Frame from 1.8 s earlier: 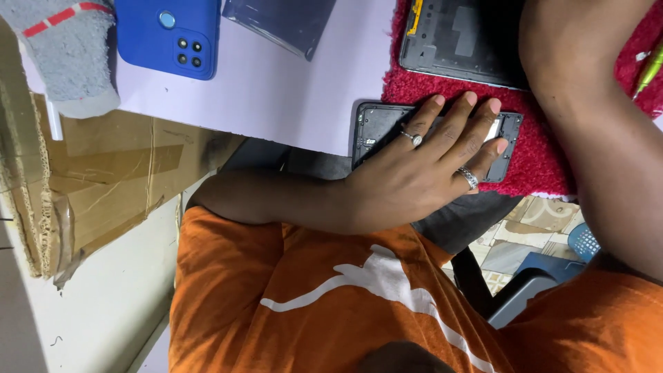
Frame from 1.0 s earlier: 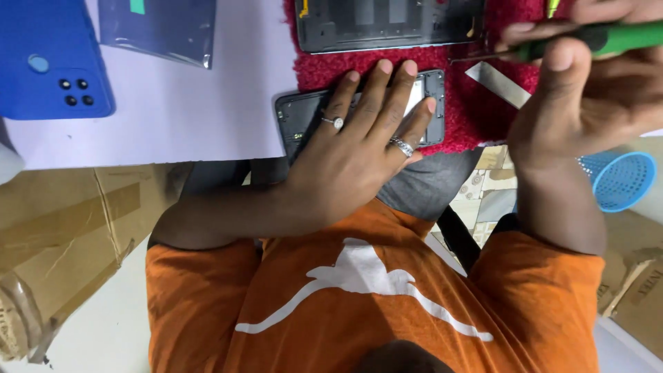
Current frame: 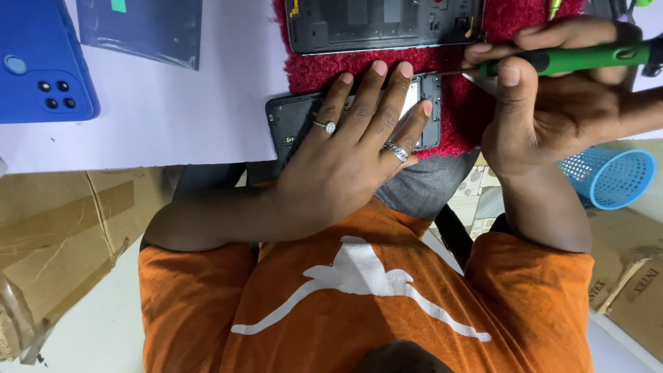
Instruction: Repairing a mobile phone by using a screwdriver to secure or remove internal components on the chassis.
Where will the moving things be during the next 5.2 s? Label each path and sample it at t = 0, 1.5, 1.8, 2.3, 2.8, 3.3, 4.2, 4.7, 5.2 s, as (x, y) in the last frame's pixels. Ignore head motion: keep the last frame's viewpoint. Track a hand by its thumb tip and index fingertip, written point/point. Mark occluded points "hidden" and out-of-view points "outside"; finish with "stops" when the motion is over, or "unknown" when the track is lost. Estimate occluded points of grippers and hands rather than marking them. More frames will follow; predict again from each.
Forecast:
green and black screwdriver: (561, 61) (524, 76) (527, 37) (510, 62) (489, 75) (514, 70) (516, 41) (525, 2) outside
black phone back cover: (383, 23) (383, 23) (383, 23) (383, 23) (383, 23) (383, 23) (383, 23) (383, 23) outside
right hand: (521, 55)/(633, 58) (473, 82)/(518, 35) (440, 64)/(536, 21) (446, 77)/(527, 31) (427, 96)/(512, 49) (449, 82)/(485, 53) (472, 52)/(466, 37) unknown

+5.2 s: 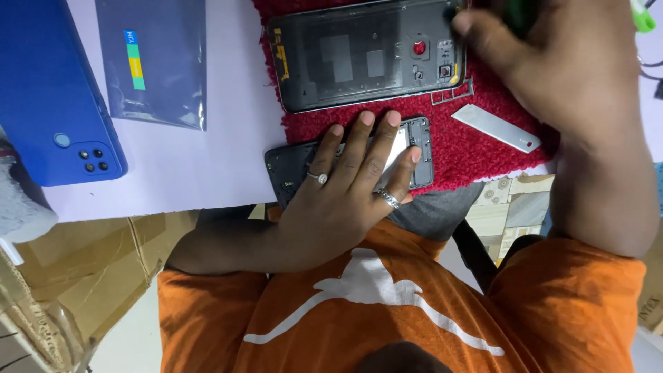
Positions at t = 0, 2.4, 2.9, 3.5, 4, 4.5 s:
green and black screwdriver: (518, 15) hidden hidden (501, 76) (492, 75) (513, 73)
black phone back cover: (366, 54) (323, 45) stops

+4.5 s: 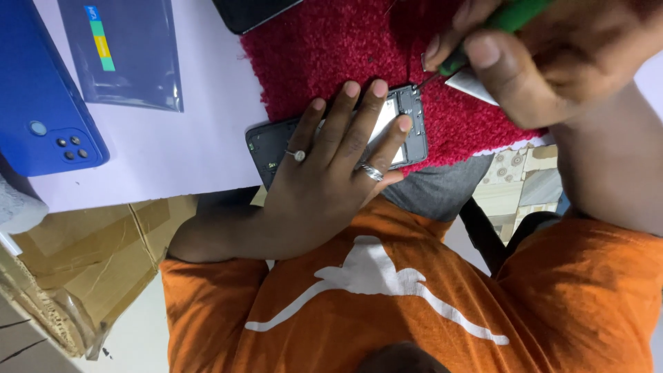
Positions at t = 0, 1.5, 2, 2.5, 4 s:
green and black screwdriver: (495, 27) hidden (498, 78) (497, 83) (536, 69)
left hand: (410, 173)/(409, 116) (404, 176)/(399, 113) (401, 149)/(363, 137) (374, 118)/(370, 133) (412, 155)/(394, 110)

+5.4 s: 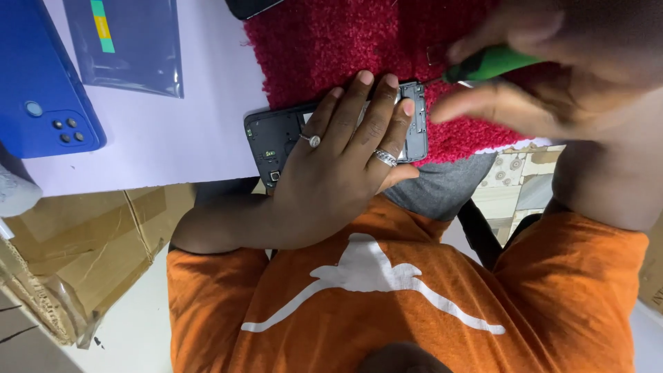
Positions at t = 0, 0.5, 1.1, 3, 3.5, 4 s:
green and black screwdriver: (495, 64) (497, 63) (501, 74) hidden hidden outside
left hand: (421, 174)/(410, 98) (424, 171)/(411, 98) (424, 171)/(408, 103) (420, 171)/(408, 103) (423, 176)/(411, 112) (422, 176)/(414, 103)
right hand: (445, 116)/(444, 57) (464, 113)/(457, 58) (418, 126)/(463, 38) unknown

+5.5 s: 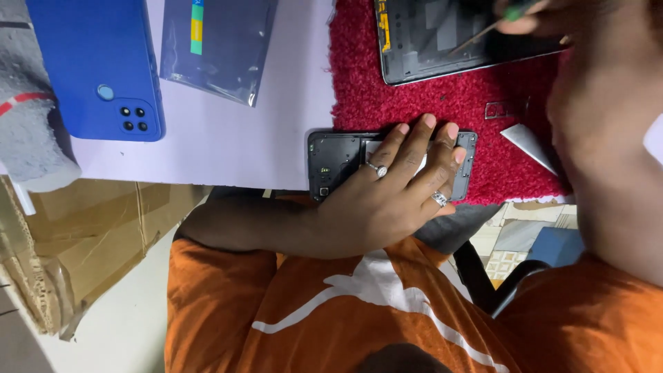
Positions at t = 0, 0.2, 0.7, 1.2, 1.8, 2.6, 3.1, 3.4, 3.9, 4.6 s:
green and black screwdriver: (513, 13) (483, 31) (480, 27) (535, 79) (614, 154) (600, 153) (533, 210) (547, 179) (533, 177) (555, 182)
opened phone chassis: (392, 167) (391, 165) (393, 163) (386, 158) (384, 158) (387, 157) (387, 155) stops
left hand: (458, 210)/(464, 148) (459, 209)/(464, 147) (462, 209)/(466, 152) (435, 204)/(456, 141) (432, 196)/(454, 140) (436, 188)/(461, 140) (439, 190)/(439, 154) (438, 187)/(451, 138) (432, 193)/(459, 134) (430, 195)/(456, 137)
right hand: (516, 64)/(499, 41) outside/(509, 14) outside/(513, 20) unknown

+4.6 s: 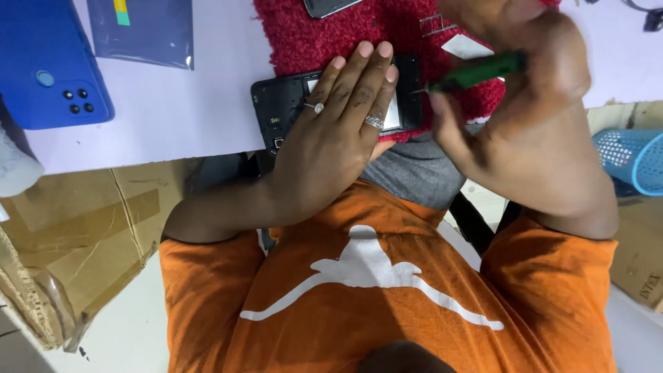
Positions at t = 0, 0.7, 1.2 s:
green and black screwdriver: (477, 73) (466, 86) (454, 87)
right hand: (428, 91)/(482, 28) (402, 105)/(484, 50) (419, 97)/(447, 43)

